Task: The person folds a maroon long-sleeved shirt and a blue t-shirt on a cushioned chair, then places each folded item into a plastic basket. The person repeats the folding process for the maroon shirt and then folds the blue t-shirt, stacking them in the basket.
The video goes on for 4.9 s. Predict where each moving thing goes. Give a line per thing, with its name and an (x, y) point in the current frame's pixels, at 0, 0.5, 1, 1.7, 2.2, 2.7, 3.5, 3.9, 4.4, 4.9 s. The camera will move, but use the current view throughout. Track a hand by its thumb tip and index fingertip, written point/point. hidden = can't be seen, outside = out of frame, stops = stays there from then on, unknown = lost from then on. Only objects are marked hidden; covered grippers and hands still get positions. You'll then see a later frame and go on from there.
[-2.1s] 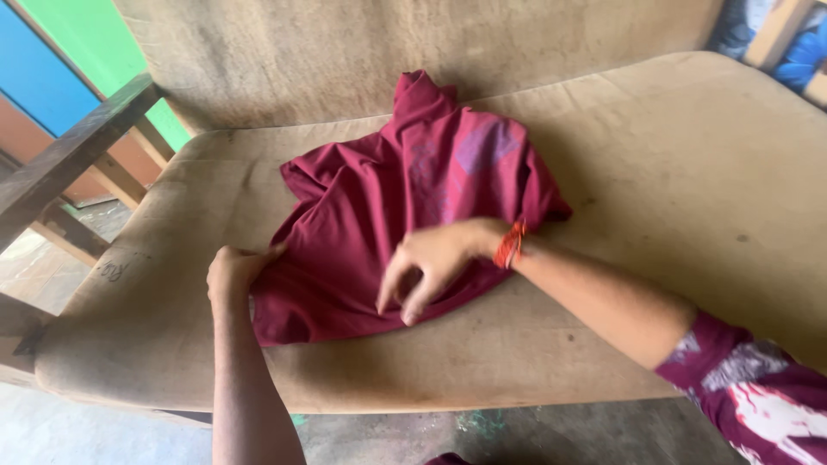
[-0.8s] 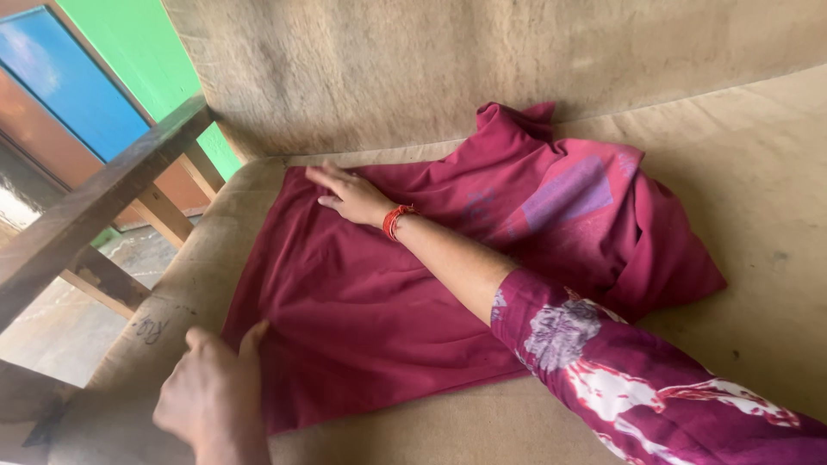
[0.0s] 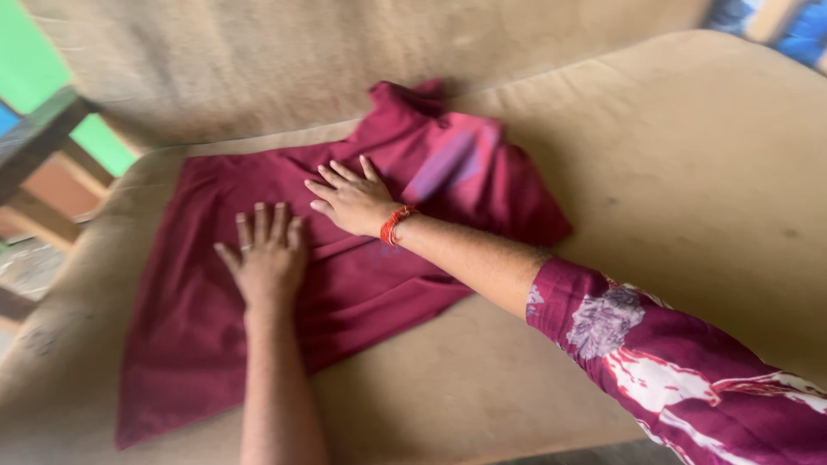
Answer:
maroon shirt: (349, 252) (342, 234) (344, 247) (356, 243) (362, 246) (352, 237) (370, 219) (363, 225) (359, 219) (381, 234)
left hand: (299, 221)/(278, 200) (296, 233)/(269, 215) (443, 192)/(422, 176) (440, 189)/(421, 178) (447, 196)/(415, 180) (455, 194)/(415, 165) (470, 181)/(420, 143) (468, 182)/(431, 150) (470, 181)/(432, 151) (628, 256)/(591, 178)
right hand: (313, 206)/(308, 177) (450, 167)/(446, 140) (501, 174)/(498, 176) (523, 152)/(537, 163) (545, 132)/(548, 131) (427, 124)/(436, 124) (515, 66)/(526, 39) (530, 96)/(548, 68) (518, 60)/(535, 49) (551, 119)/(556, 108)

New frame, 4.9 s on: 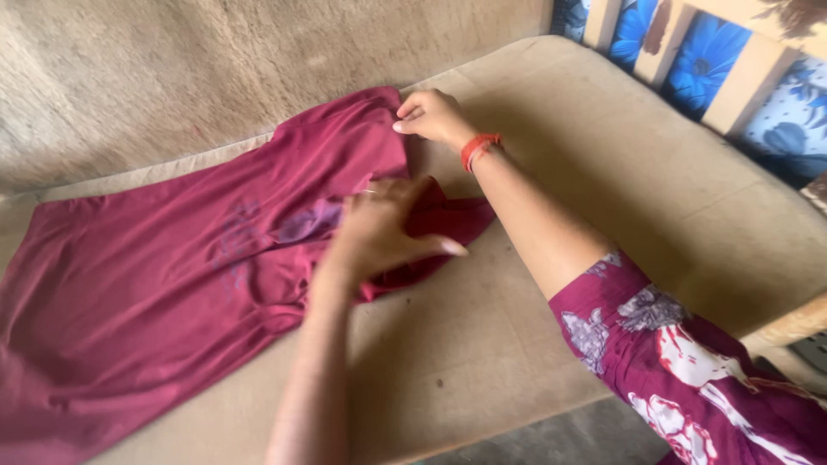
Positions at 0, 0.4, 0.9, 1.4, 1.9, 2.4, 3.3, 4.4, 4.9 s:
maroon shirt: (220, 258) (227, 252) (268, 248) (265, 259) (261, 281) (272, 276) (319, 229) (235, 260) (232, 269)
left hand: (446, 245)/(410, 175) (450, 208)/(448, 185) (513, 285)/(525, 250) (466, 281)/(446, 219) (536, 431)/(524, 316) (509, 348)/(522, 325) (339, 300)/(365, 309) (308, 210)/(298, 204) (334, 199)/(314, 148)
right hand: (396, 120)/(403, 109) (388, 121)/(398, 117) (425, 93)/(442, 86) (441, 214)/(442, 187) (474, 212)/(456, 198) (473, 201)/(459, 190) (475, 187)/(459, 184) (365, 193)/(380, 169) (341, 168)/(372, 151)

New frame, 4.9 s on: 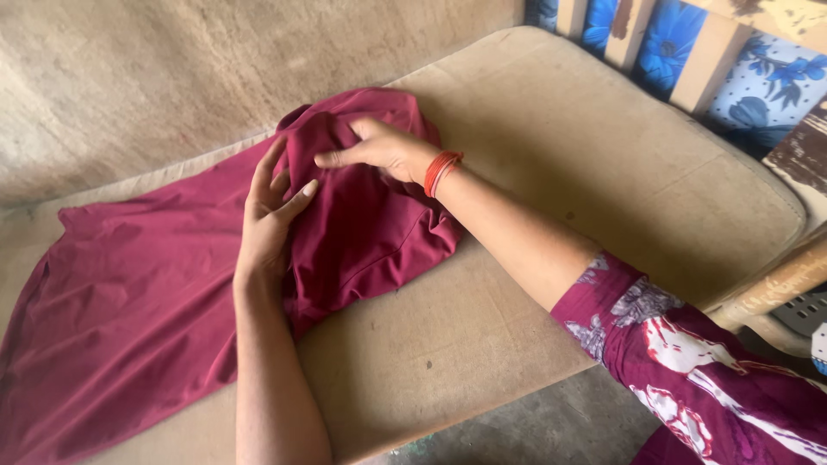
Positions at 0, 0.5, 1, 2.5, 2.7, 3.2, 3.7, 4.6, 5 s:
maroon shirt: (220, 258) (221, 251) (221, 238) (209, 231) (212, 233) (215, 228) (215, 236) (229, 226) (230, 221)
left hand: (310, 185)/(288, 139) (317, 167)/(306, 137) (323, 166)/(321, 156) (324, 242)/(310, 239) (320, 248)/(309, 235) (264, 288)/(236, 287) (88, 365)/(91, 349) (20, 316)/outside (192, 279)/(162, 253)
right hand: (318, 156)/(349, 139) (327, 162)/(334, 130) (329, 137)/(334, 110) (323, 206)/(279, 199) (312, 226)/(276, 208) (303, 184)/(312, 179) (305, 161)/(314, 161) (321, 158)/(318, 142) (301, 226)/(290, 188)

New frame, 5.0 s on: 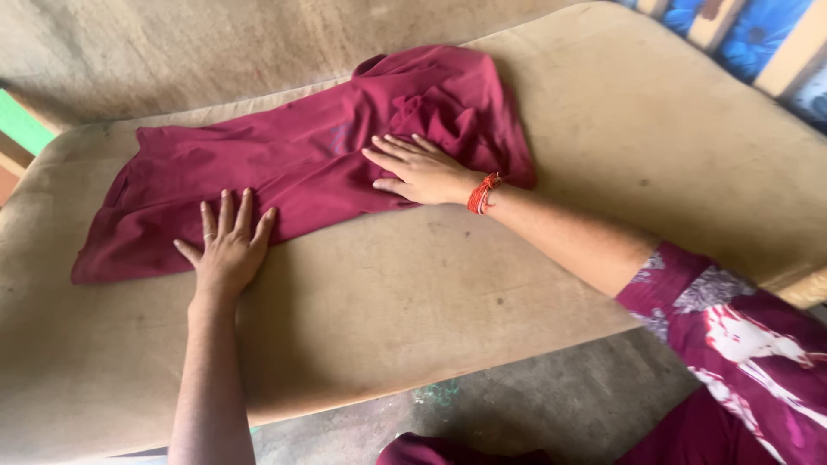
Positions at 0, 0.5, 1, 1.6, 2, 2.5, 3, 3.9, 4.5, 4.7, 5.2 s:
maroon shirt: (310, 168) (315, 162) (330, 158) (333, 156) (331, 160) (332, 168) (332, 167) (329, 164) (320, 165) (318, 167) (326, 165)
left hand: (271, 217)/(244, 191) (385, 159)/(357, 143) (383, 170)/(353, 158) (393, 168)/(361, 153) (399, 160)/(390, 147) (412, 172)/(389, 149) (414, 173)/(388, 150) (423, 97)/(384, 125) (380, 77)/(364, 77) (409, 86)/(388, 95) (415, 69)/(408, 31)
right hand: (375, 181)/(368, 144) (476, 166)/(503, 164) (470, 163)/(484, 154) (451, 144)/(465, 124) (474, 92)/(479, 84) (495, 116)/(515, 108) (523, 151)/(535, 116) (484, 156)/(489, 137) (480, 155)/(483, 131) (476, 159)/(480, 136) (454, 62)/(464, 43)

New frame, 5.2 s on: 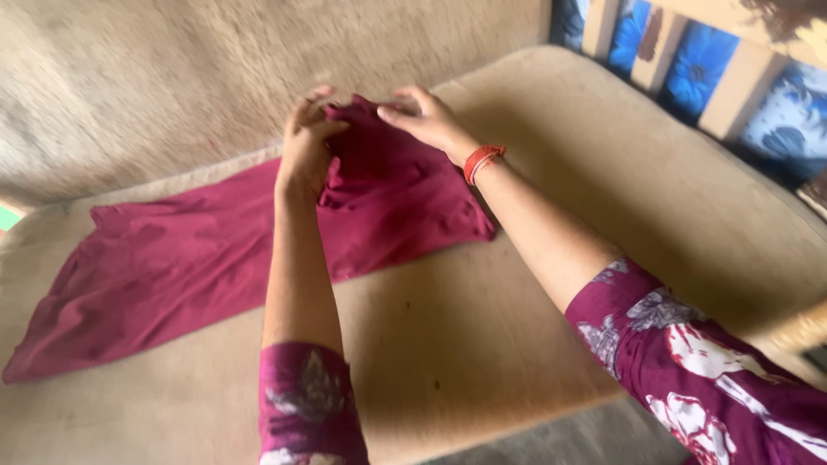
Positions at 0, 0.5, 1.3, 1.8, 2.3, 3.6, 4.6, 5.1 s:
maroon shirt: (258, 226) (248, 230) (286, 219) (254, 203) (255, 211) (247, 229) (258, 203) (260, 188)
left hand: (343, 125)/(332, 89) (333, 133)/(326, 92) (320, 138)/(316, 120) (345, 205)/(361, 182) (368, 201)/(365, 206) (317, 117)/(295, 114) (292, 65)/(279, 47) (309, 62)/(290, 11)
right hand: (382, 115)/(395, 94) (392, 98)/(402, 78) (401, 123)/(406, 97) (442, 162)/(410, 150) (433, 175)/(422, 178) (396, 86)/(414, 103) (385, 60)/(381, 27) (383, 47)/(368, 3)

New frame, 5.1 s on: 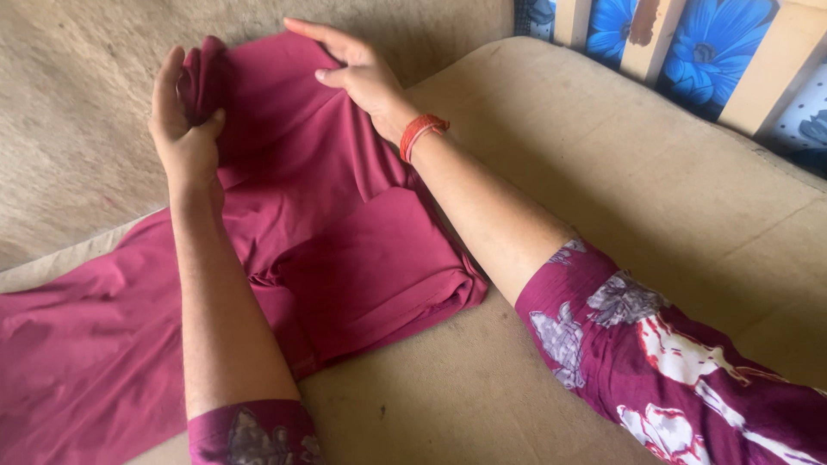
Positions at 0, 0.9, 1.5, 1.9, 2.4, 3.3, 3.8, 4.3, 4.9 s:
maroon shirt: (168, 304) (179, 304) (178, 316) (167, 343) (142, 364) (171, 369) (150, 385) (194, 356) (180, 368)
left hand: (220, 117)/(179, 53) (196, 58)/(161, 18) (195, 86)/(187, 77) (246, 121)/(237, 103) (270, 299)/(291, 266) (303, 296)/(273, 244) (290, 319)/(311, 280) (327, 256)/(313, 221) (310, 297)/(255, 284)
right hand: (321, 85)/(291, 30) (291, 66)/(302, 10) (309, 67)/(302, 54) (292, 127)/(309, 74) (371, 238)/(349, 202) (349, 241)/(343, 222) (388, 257)/(357, 240) (327, 209)/(312, 202) (380, 274)/(357, 249)

